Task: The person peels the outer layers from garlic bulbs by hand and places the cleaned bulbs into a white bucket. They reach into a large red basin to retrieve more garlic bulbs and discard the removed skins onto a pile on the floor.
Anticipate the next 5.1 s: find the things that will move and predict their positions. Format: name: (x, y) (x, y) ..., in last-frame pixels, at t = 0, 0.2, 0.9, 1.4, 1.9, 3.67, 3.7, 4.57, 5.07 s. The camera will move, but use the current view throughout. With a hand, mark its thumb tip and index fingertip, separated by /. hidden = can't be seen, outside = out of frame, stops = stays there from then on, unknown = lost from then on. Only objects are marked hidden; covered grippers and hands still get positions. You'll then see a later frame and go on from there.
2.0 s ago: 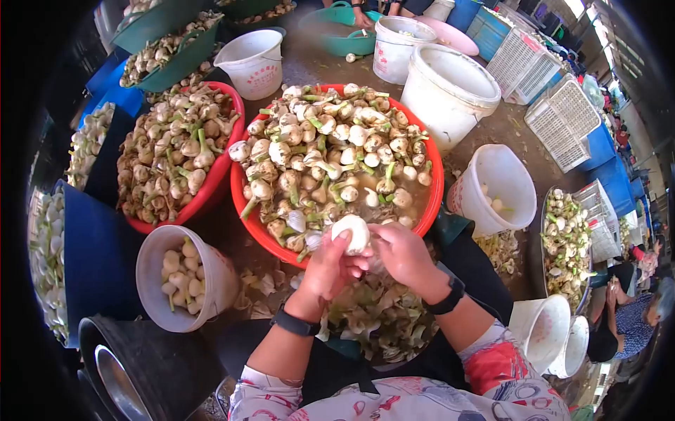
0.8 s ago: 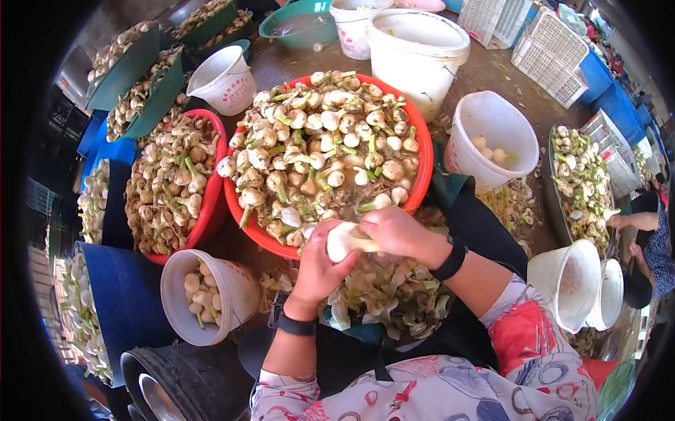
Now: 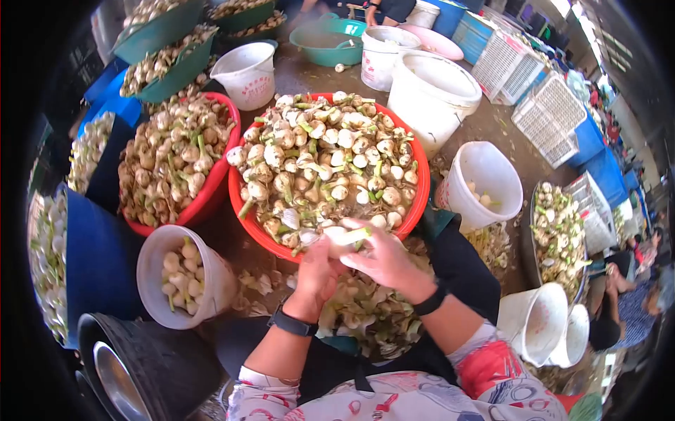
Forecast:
garlic bulb with long green stem: (340, 241) (370, 202) (347, 231) (189, 250) stops
garlic bulb with green stem: (391, 196) (391, 196) (391, 196) (381, 197) (368, 198) (333, 247) (336, 245) (357, 267) (367, 264)
left hand: (322, 234)/(341, 231) (329, 232)/(337, 231) (343, 246)/(322, 223) (220, 228)/(227, 231) (344, 213)/(334, 195) (342, 245)/(350, 240) (338, 238)/(352, 238) (364, 265)/(363, 257) (367, 266)/(372, 242)
right hand: (351, 249)/(351, 227) (372, 194)/(368, 198) (347, 213)/(334, 219) (405, 196)/(404, 197) (357, 208)/(372, 186) (373, 258)/(372, 265) (374, 255)/(373, 261) (375, 276)/(380, 276) (397, 269)/(398, 272)

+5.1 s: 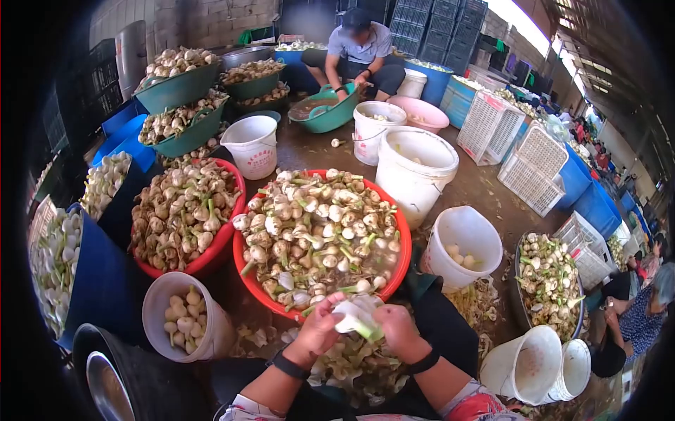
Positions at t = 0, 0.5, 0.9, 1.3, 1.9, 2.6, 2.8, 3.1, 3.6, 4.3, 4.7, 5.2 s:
garlic bulb with long green stem: (194, 298) (194, 298) (194, 298) (194, 298) (194, 298) (193, 297) (193, 297) (236, 302) (436, 264) hidden hidden hidden
garlic bulb with green stem: (346, 316) (322, 299) (346, 294) (338, 297) (365, 295) (359, 302) (358, 305) (300, 323) (433, 290) hidden hidden hidden
small garlic bulb with green stem: hidden hidden hidden hidden hidden hidden hidden hidden hidden hidden (352, 253) (319, 303)
garlic skin with green sheath: (367, 324) (390, 270) hidden hidden hidden hidden hidden hidden hidden hidden hidden hidden
left hand: (343, 315)/(349, 298) (307, 287)/(328, 287) (316, 294)/(328, 292) (331, 305)/(335, 308) (187, 306)/(176, 304) (195, 290)/(191, 287) (183, 290)/(183, 291) (220, 273)/(228, 278) (349, 289)/(354, 292) (340, 290)/(345, 295) (326, 283)/(322, 279) (304, 295)/(312, 289)
right hand: (371, 320)/(372, 323) (385, 283)/(387, 279) (352, 278)/(342, 276) (350, 281)/(335, 279) (369, 275)/(361, 277) (360, 287)/(355, 287) (359, 289)/(354, 290) (302, 294)/(282, 301) (446, 260)/(431, 260) (364, 250)/(367, 253) (354, 249)/(356, 250) (331, 304)/(334, 309)

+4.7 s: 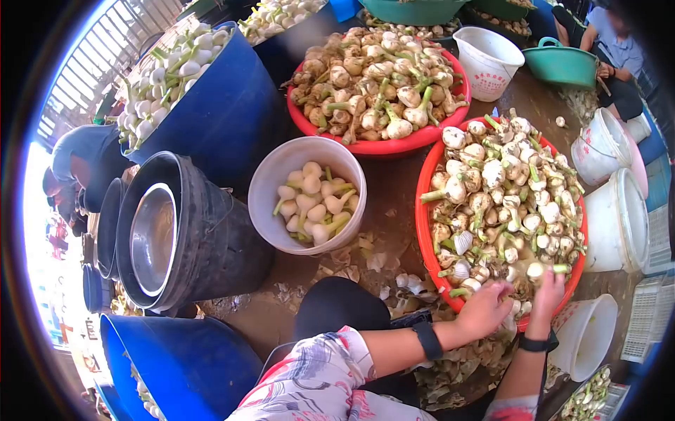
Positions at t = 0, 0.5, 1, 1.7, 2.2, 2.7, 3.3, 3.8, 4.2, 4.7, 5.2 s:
small garlic bulb with green stem: (538, 272) (498, 331) (507, 344) (489, 372) (495, 361) (491, 340) (494, 361) (503, 350) (510, 367) (504, 328) hidden
left hand: (512, 301)/(508, 288) (497, 313)/(504, 306) (514, 333)/(511, 329) (511, 363)/(500, 362) (512, 344)/(505, 349) (504, 304)/(513, 333) (497, 377)/(509, 356) (505, 361)/(512, 339) (501, 376)/(515, 355) (503, 312)/(513, 325) (500, 303)/(503, 309)
right hand: (544, 271)/(543, 271) (508, 344)/(503, 345) (512, 355)/(508, 354) (492, 379)/(486, 379) (505, 368)/(500, 367) (487, 356)/(485, 356) (500, 369)/(496, 369) (512, 359)/(512, 359) (536, 366)/(527, 363) (501, 354)/(521, 333) (541, 259)/(538, 257)

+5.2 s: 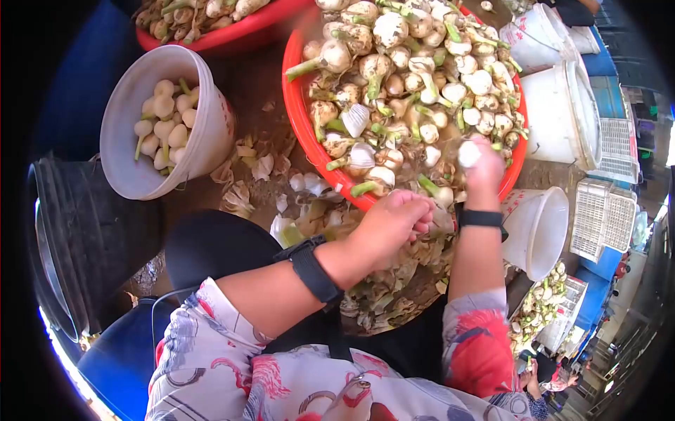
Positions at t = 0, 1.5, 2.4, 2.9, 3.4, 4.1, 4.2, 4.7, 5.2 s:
small white garlic bulb: (469, 155) (444, 190) (449, 255) (447, 284) (446, 284) (450, 296) (450, 297) (448, 285) (464, 301)
left hand: (426, 204)/(431, 210) (453, 216)/(453, 171) (461, 269)/(474, 235) (456, 296)/(480, 271) (457, 292)/(476, 275) (465, 310)/(479, 284) (458, 309)/(477, 283) (455, 296)/(455, 260) (456, 317)/(478, 279)
right hand: (474, 140)/(469, 137) (444, 211)/(467, 171) (458, 273)/(448, 268) (459, 292)/(440, 292) (461, 295)/(441, 298) (455, 301)/(440, 303) (455, 307)/(439, 307) (446, 302)/(445, 301) (479, 301)/(468, 294)

